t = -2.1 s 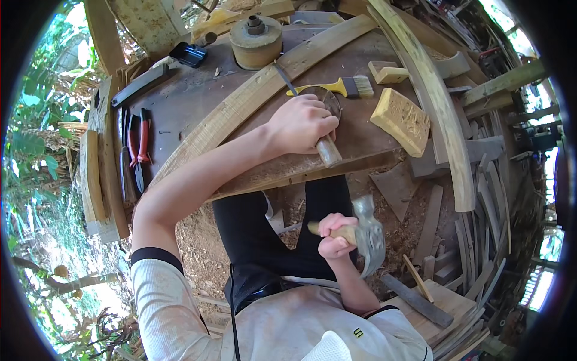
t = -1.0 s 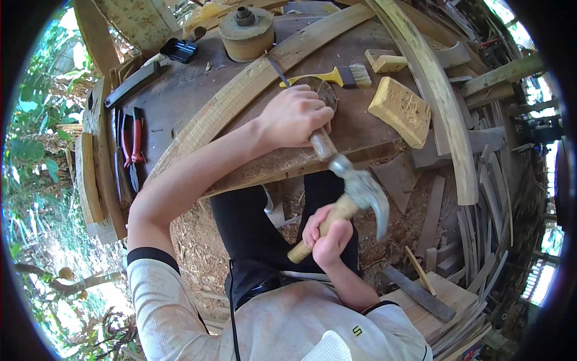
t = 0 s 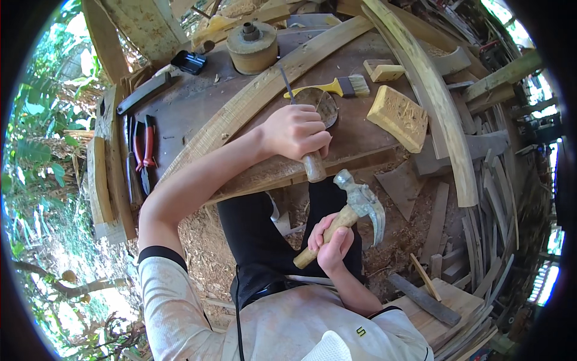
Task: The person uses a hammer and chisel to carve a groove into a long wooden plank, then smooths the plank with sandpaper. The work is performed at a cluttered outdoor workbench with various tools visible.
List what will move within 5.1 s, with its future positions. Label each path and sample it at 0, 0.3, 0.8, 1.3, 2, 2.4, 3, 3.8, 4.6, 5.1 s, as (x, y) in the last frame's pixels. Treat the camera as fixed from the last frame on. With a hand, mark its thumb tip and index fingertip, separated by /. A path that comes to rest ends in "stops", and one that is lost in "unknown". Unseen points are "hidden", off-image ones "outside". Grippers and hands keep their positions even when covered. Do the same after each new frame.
claw hammer with wooden handle: (344, 218) (343, 215) (344, 218) (344, 219) (344, 219) (341, 217) (370, 238) (348, 210) (392, 256) (369, 235)
chisel with wooden handle: (301, 128) (297, 127) (207, 144) (188, 180) (290, 123) (309, 122) (311, 112) (302, 113) stops
left hand: (322, 151)/(316, 145) (316, 150)/(312, 144) (231, 143)/(230, 121) (205, 179)/(198, 148) (326, 142)/(301, 134) (339, 141)/(321, 132) (330, 137)/(329, 128) (326, 140)/(319, 130) stops

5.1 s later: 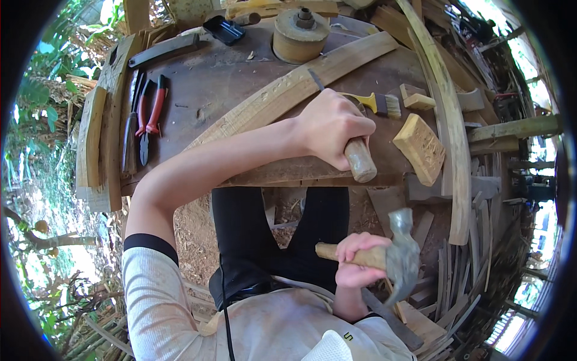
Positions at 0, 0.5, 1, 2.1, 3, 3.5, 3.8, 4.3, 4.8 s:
claw hammer with wooden handle: (374, 257) (377, 255) (371, 261) (369, 253) (357, 230) (354, 227) (360, 242) (363, 246) (358, 253)
left hand: (354, 156)/(353, 141) (353, 155)/(353, 139) (352, 158)/(348, 144) (346, 157)/(344, 145) (342, 158)/(340, 145) stops
right hand: (383, 284)/(360, 244) (379, 283)/(362, 239) (370, 279)/(352, 239) (377, 262)/(351, 231) (376, 256)/(347, 230) (380, 248)/(344, 227) (381, 257)/(347, 231) (383, 260)/(350, 237) (367, 273)/(343, 239)

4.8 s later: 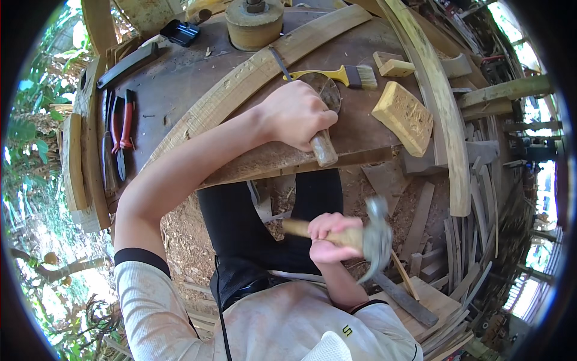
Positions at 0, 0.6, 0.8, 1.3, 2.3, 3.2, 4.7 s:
claw hammer with wooden handle: (350, 237) (335, 215) (333, 212) (340, 212) (346, 229) (354, 251) (337, 241)
right hand: (361, 258)/(332, 224) (347, 225)/(318, 211) (348, 233)/(321, 212) (360, 231)/(329, 211) (353, 235)/(324, 213) (362, 277)/(337, 240) (315, 232)/(316, 233)

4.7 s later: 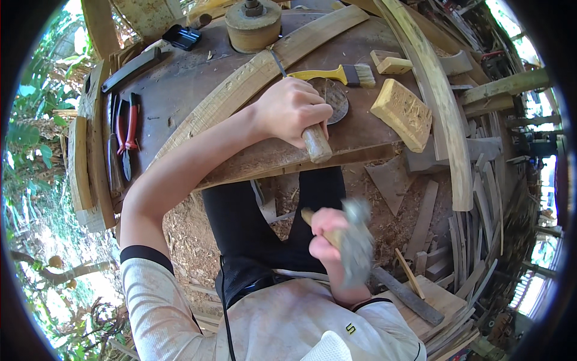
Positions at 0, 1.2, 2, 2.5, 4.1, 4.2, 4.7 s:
claw hammer with wooden handle: (339, 237) (345, 234) (333, 223) (327, 209) (364, 244) (356, 245) (339, 227)
chisel with wooden handle: (301, 106) (297, 109) (300, 109) (294, 103) (180, 119) (181, 114) (194, 96)
left hand: (318, 138)/(312, 124) (318, 144)/(314, 128) (319, 141)/(314, 126) (318, 138)/(312, 123) (205, 134)/(194, 108) (213, 129)/(201, 98) (207, 107)/(200, 88)
right hand: (317, 228)/(318, 230) (338, 245)/(324, 229) (326, 227)/(313, 220) (321, 217)/(314, 218) (378, 228)/(357, 224) (369, 230)/(349, 227) (328, 203)/(332, 188)

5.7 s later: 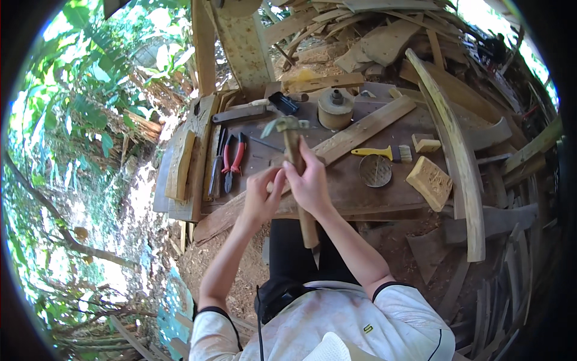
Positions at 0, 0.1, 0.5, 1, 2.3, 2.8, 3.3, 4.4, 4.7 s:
claw hammer with wooden handle: (298, 176) (288, 169) (246, 170) (208, 174) stops
chisel with wooden handle: (283, 152) (283, 152) (283, 152) (292, 153) (231, 178) (236, 170) (242, 174) (240, 187) (240, 187)
long flat wooden plank: (311, 160) (311, 160) (311, 160) (311, 160) (311, 160) (311, 160) (311, 160) (296, 188) (299, 193)
round sandpaper disc: (375, 171) (375, 171) (375, 171) (375, 171) (375, 171) (372, 169) (371, 168) (360, 201) (304, 213)
left hand: (285, 176)/(286, 170) (286, 197)/(291, 192) (240, 216)/(255, 209) (196, 202)/(211, 200) (235, 190)/(226, 189) (234, 180)/(224, 171) (240, 180)/(226, 174) (204, 255)/(211, 262) (201, 263)/(208, 267)
right hand: (288, 164)/(299, 137) (279, 162)/(294, 136) (277, 173)/(286, 145) (302, 165)/(311, 154) (349, 180)/(362, 155) (356, 172)/(370, 153) (359, 172)/(373, 154) (362, 209)/(354, 192) (308, 220)/(293, 211)

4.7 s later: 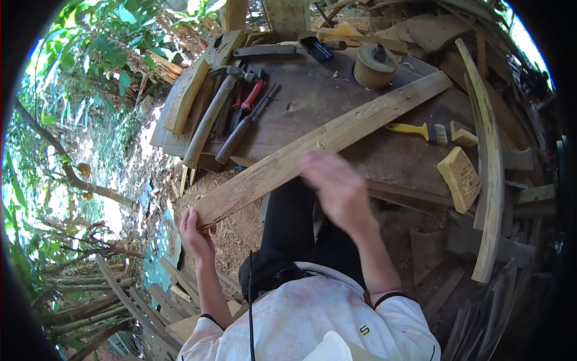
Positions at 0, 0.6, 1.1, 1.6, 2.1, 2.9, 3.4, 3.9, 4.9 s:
long flat wooden plank: (316, 146) (306, 152) (309, 156) (297, 163) (303, 163) (294, 165) (287, 169) (293, 170) (283, 164)
round sandpaper disc: (317, 170) (335, 130) (318, 147) (348, 125) (296, 163) hidden hidden hidden (368, 111)
left hand: (188, 208)/(195, 214) (157, 258)/(163, 234) (134, 279)/(140, 250) (135, 299)/(134, 267) (135, 301)/(133, 265) (136, 295)/(121, 250) (142, 293)/(120, 248) (149, 302)/(126, 262) (114, 290)/(107, 265)
right hand: (320, 180)/(305, 165) (326, 144)/(321, 120) (309, 164)/(296, 142) (358, 124)/(346, 106) (285, 179)/(274, 153) (251, 215)/(238, 187) (227, 241)/(214, 212) (262, 216)/(250, 184) (348, 112)/(346, 105)

